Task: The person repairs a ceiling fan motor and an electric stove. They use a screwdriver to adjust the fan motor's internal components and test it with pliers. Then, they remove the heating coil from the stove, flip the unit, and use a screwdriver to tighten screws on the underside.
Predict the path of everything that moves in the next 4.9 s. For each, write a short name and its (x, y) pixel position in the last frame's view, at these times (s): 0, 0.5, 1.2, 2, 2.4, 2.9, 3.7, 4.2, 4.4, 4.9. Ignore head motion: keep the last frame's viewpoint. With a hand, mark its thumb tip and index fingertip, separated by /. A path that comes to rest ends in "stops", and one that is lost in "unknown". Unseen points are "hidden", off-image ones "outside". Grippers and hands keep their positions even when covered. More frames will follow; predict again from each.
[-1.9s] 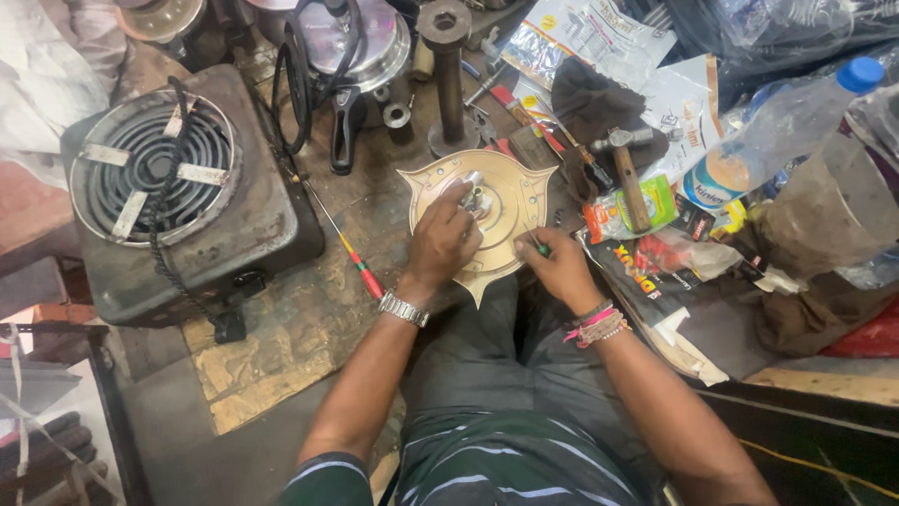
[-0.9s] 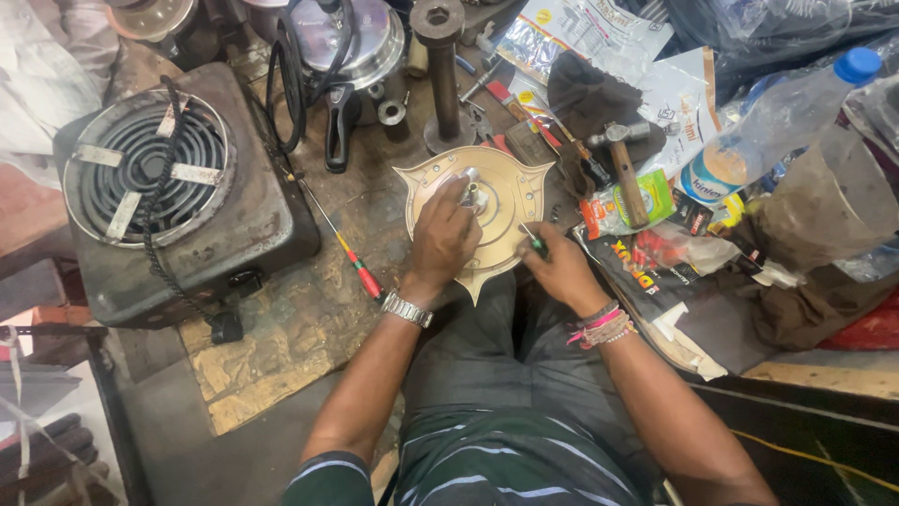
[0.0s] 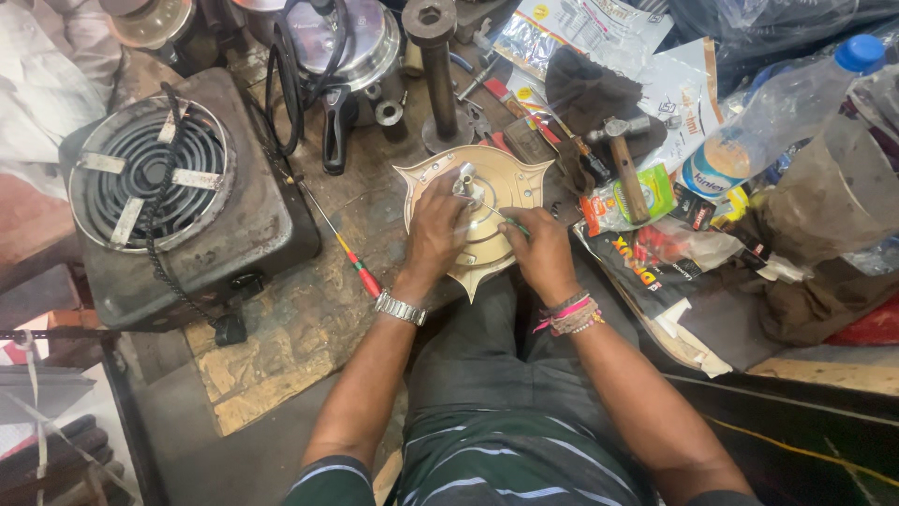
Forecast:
small green screwdriver: (517, 225) (507, 218) (512, 223) (503, 215) (513, 215) (509, 214) (508, 219) (505, 221) (493, 216) (492, 218)

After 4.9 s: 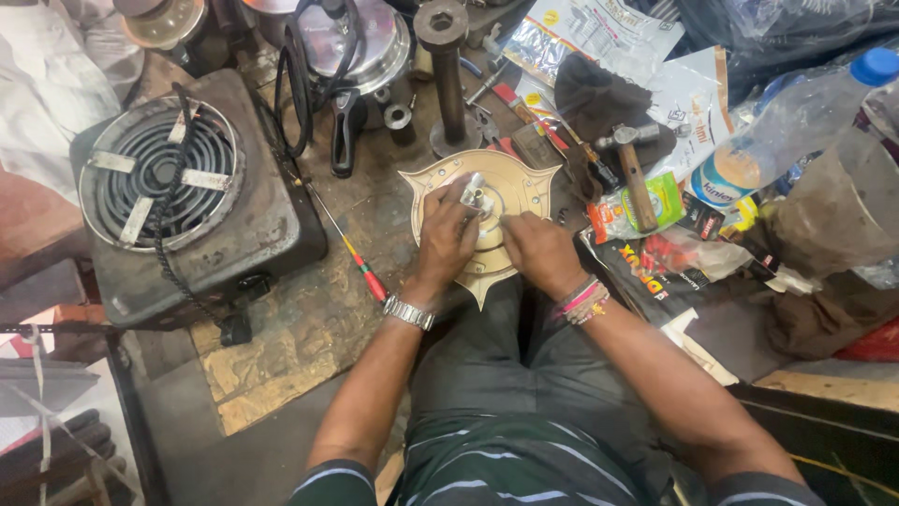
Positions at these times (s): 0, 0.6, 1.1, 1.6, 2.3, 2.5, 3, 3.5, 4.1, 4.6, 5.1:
small green screwdriver: (501, 222) (546, 283) (559, 337) (561, 335) (580, 305) (605, 229) (523, 98) stops
long red-handled screwdriver: (355, 254) (355, 254) (355, 254) (355, 254) (355, 254) (363, 252) (368, 272) (425, 295) (383, 265) (405, 295) (411, 289)
left hand: (476, 218)/(480, 202) (474, 234)/(471, 210) (504, 217)/(487, 175) (501, 203)/(490, 192) (399, 247)/(362, 230) (391, 271)/(353, 272) (404, 303)/(388, 283) (415, 321)/(410, 306) (393, 310)/(392, 311) (403, 329)/(387, 340) (403, 327)/(392, 329)
right hand: (504, 233)/(505, 220) (547, 287)/(549, 281) (555, 337)/(556, 332) (556, 337)/(556, 332) (568, 310)/(574, 293) (588, 225)/(591, 211) (516, 266)/(518, 246) (466, 260)/(453, 236) (450, 211)/(452, 187) (462, 220)/(464, 176) (448, 212)/(489, 179)

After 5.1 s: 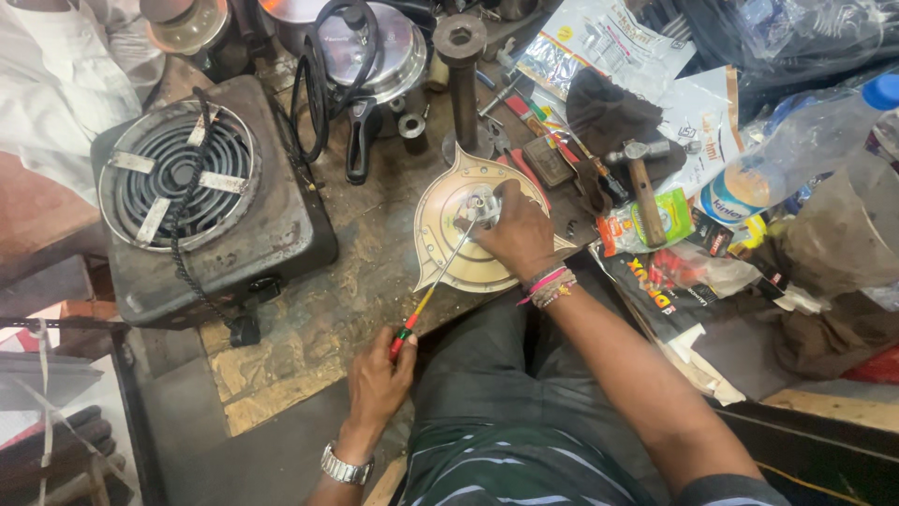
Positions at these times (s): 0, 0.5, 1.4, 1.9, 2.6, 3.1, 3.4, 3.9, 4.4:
gold ceiling fan motor: (482, 226) (481, 231) (477, 232) (476, 233) (502, 216) stops
long red-handled screwdriver: (424, 301) (401, 300) (392, 288) (376, 264) (450, 229) (448, 230) (439, 211) (556, 159) (556, 159)
left hand: (411, 338)/(400, 339) (390, 329)/(370, 341) (375, 313)/(362, 318) (356, 282)/(339, 278) (436, 230)/(434, 240) (435, 227)/(437, 247) (433, 241)/(409, 215) (598, 365)/(613, 339) (686, 381)/(720, 425)
right hand: (459, 224)/(500, 193) (486, 234)/(469, 195) (479, 235)/(458, 197) (479, 236)/(458, 199) (613, 361)/(624, 329) (695, 473)/(693, 449) outside outside outside

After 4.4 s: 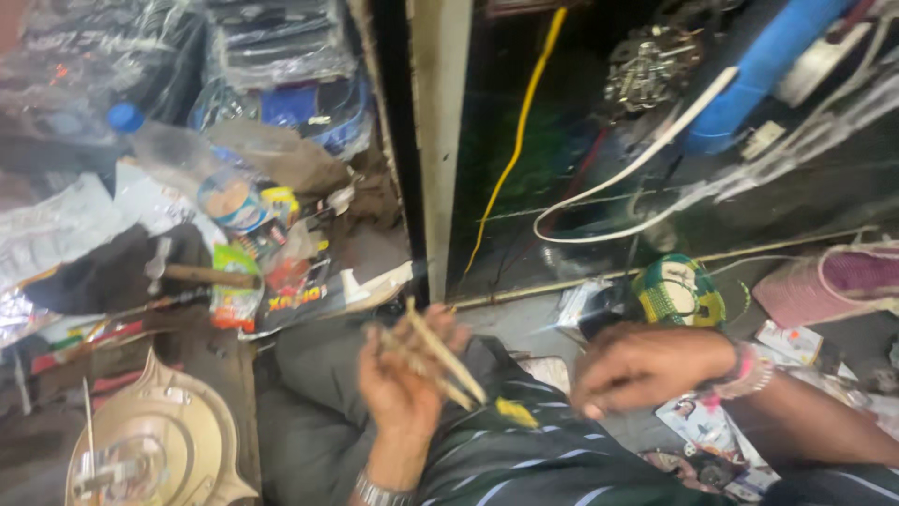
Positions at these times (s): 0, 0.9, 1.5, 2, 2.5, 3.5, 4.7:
pair of wired test probes: (428, 358) (295, 310) (300, 316) (302, 313) (371, 302) (295, 341) (295, 351)
left hand: (372, 327)/(415, 313) (327, 321)/(314, 298) (347, 336)/(330, 309) (346, 335)/(339, 308) (371, 320)/(371, 305) (353, 361)/(326, 350) (314, 403)/(320, 393)
right hand: (594, 418)/(588, 414) (730, 141)/(738, 119) outside outside unknown

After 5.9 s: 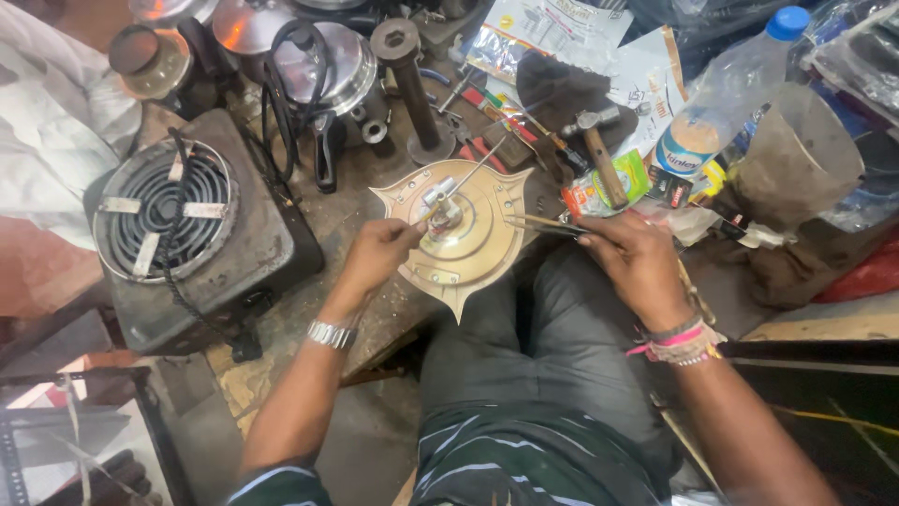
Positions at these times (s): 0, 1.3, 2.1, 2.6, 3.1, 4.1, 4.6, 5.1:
pair of wired test probes: (559, 226) (517, 205) (518, 204) (516, 202) (512, 200) (514, 201) (569, 178) (826, 334)
right hand: (584, 242)/(582, 220) (548, 206)/(544, 190) (552, 205)/(545, 191) (551, 198)/(546, 183) (553, 190)/(546, 178) (548, 194)/(543, 180) (597, 189)/(594, 171) (788, 364)/(798, 343)

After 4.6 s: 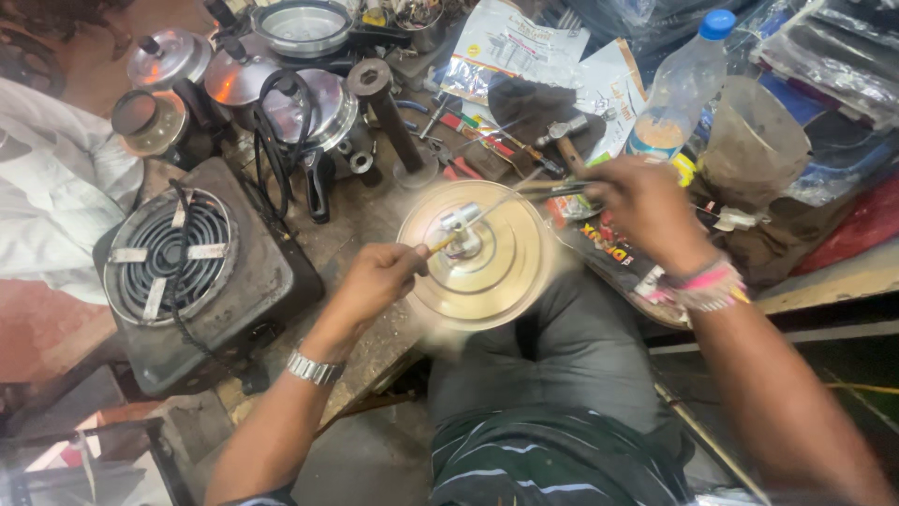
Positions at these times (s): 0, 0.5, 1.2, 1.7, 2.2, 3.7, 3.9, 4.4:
gold ceiling fan motor: (475, 254) (475, 254) (475, 254) (475, 254) (475, 254) (562, 232) (549, 146) (514, 65)
long red-handled screwdriver: (442, 243) (442, 233) (431, 234) (437, 246) (462, 254) (374, 291) (388, 283) (410, 283)
pair of wired test probes: (559, 187) (818, 308) outside hidden hidden hidden hidden hidden
left hand: (427, 248)/(427, 278) (427, 245)/(429, 271) (453, 212)/(446, 229) (415, 253)/(404, 279) (446, 268)/(447, 293) (373, 305)/(358, 316) (390, 290)/(379, 303) (409, 291)/(398, 300)
right hand: (587, 194)/(582, 179) (788, 340)/(794, 319) outside (838, 459)/(835, 459) (708, 453)/(725, 443) (578, 190)/(543, 190) (575, 139)/(544, 138) (556, 68)/(519, 51)

